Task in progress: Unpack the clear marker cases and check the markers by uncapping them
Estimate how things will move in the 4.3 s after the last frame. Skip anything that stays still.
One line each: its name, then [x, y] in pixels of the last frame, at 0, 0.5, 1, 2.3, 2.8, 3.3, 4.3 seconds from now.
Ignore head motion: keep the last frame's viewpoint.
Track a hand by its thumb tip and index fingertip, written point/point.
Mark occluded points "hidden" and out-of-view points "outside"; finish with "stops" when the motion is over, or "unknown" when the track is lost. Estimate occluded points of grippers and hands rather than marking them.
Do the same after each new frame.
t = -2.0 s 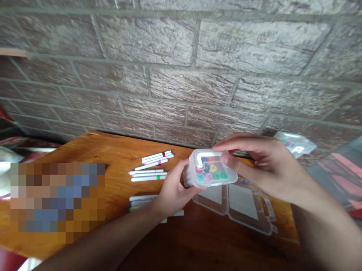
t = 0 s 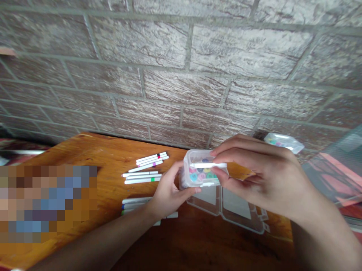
tall clear marker case with white handle: [202, 169] [200, 172] [203, 176] [206, 177] [207, 177] [207, 178] [209, 179]
right hand: [219, 169]/[215, 170] [225, 179]/[222, 186] [226, 181]/[217, 182] [228, 167]/[219, 168] [227, 167]/[219, 169] [228, 165]/[216, 168] [218, 168]/[219, 169]

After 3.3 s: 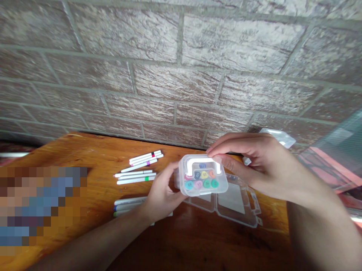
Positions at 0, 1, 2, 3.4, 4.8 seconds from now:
tall clear marker case with white handle: [201, 175] [202, 176] [195, 170] [229, 145] [239, 145]
left hand: [195, 189]/[188, 166] [193, 188]/[189, 167] [193, 188]/[185, 166] [227, 146]/[219, 112] [240, 148]/[234, 135]
right hand: [221, 162]/[208, 165] [211, 165]/[212, 166] [222, 158]/[213, 152] [244, 146]/[236, 117] [239, 169]/[234, 158]

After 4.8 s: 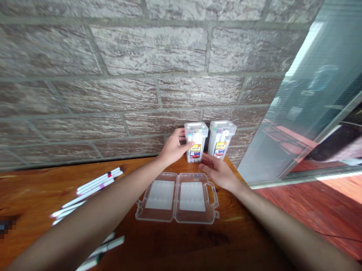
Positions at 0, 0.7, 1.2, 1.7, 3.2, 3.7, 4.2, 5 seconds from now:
left hand: [195, 145]/[190, 133] [195, 150]/[192, 142] [194, 154]/[191, 144] [193, 157]/[190, 146] [188, 155]/[188, 151] [190, 164]/[187, 152] [193, 162]/[191, 150] [194, 160]/[193, 150]
right hand: [199, 165]/[193, 156] [198, 163]/[193, 154] [200, 164]/[195, 153] [214, 157]/[213, 160] [220, 155]/[224, 151] [212, 158]/[224, 150] [213, 157]/[224, 153] [213, 157]/[223, 154]

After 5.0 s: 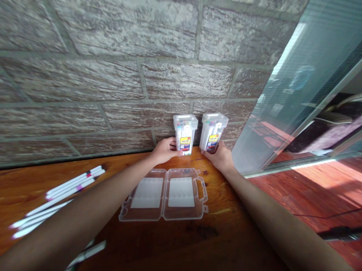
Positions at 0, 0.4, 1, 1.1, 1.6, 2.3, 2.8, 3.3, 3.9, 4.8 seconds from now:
white marker with black band: [75, 179] [75, 179] [75, 179] [75, 179] [75, 179] [75, 179] [75, 179] [75, 179] [75, 179] [82, 175]
left hand: [184, 155]/[182, 145] [185, 156]/[183, 145] [184, 155]/[183, 144] [184, 155]/[183, 144] [184, 155]/[182, 144] [165, 162]/[165, 155] [139, 188]/[150, 183] [128, 193]/[138, 183] [106, 201]/[112, 204] [77, 175]/[87, 173]
right hand: [203, 152]/[213, 148] [203, 151]/[213, 148] [203, 151]/[213, 148] [203, 151]/[213, 148] [203, 151]/[213, 148] [204, 152]/[215, 145] [215, 147]/[219, 141] [154, 167]/[154, 171] [164, 173]/[174, 185] [164, 175]/[172, 182]

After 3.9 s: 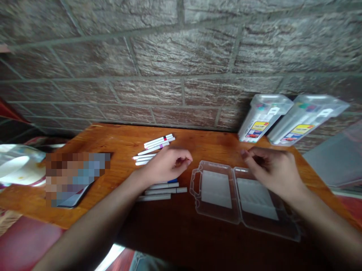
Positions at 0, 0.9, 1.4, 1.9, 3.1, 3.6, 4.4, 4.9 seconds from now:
white marker with black band: [158, 139] [162, 138] [158, 139] [199, 144] [227, 162] [230, 167] [232, 163] [234, 163]
left hand: [187, 162]/[191, 166] [160, 137]/[163, 138] [159, 142]/[158, 136] [192, 148]/[195, 146] [211, 168]/[217, 165] [221, 183]/[227, 173] [209, 163]/[218, 158] [217, 173]/[223, 158]
right hand: [243, 153]/[251, 168] [243, 155]/[244, 164] [241, 156]/[240, 163] [240, 151]/[233, 155] [235, 160]/[232, 158] [235, 162]/[230, 160] [236, 162]/[232, 159] [239, 158]/[242, 161]

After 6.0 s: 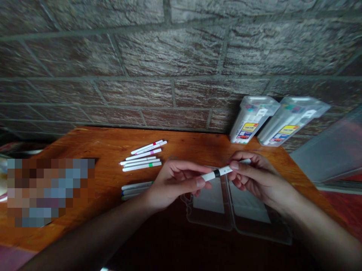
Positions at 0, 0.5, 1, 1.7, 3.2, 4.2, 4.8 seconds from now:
white marker with black band: [226, 170] [226, 169] [226, 168] [227, 170] [223, 171] [219, 177] [220, 178]
left hand: [208, 184]/[212, 171] [212, 189]/[211, 168] [211, 186]/[212, 168] [205, 179]/[211, 170] [210, 174]/[204, 171] [211, 179]/[210, 174] [212, 179]/[214, 176]
right hand: [229, 165]/[233, 167] [230, 163]/[233, 166] [230, 163]/[234, 165] [230, 164]/[233, 167] [221, 172]/[220, 173] [213, 180]/[214, 179] [212, 181]/[212, 183]

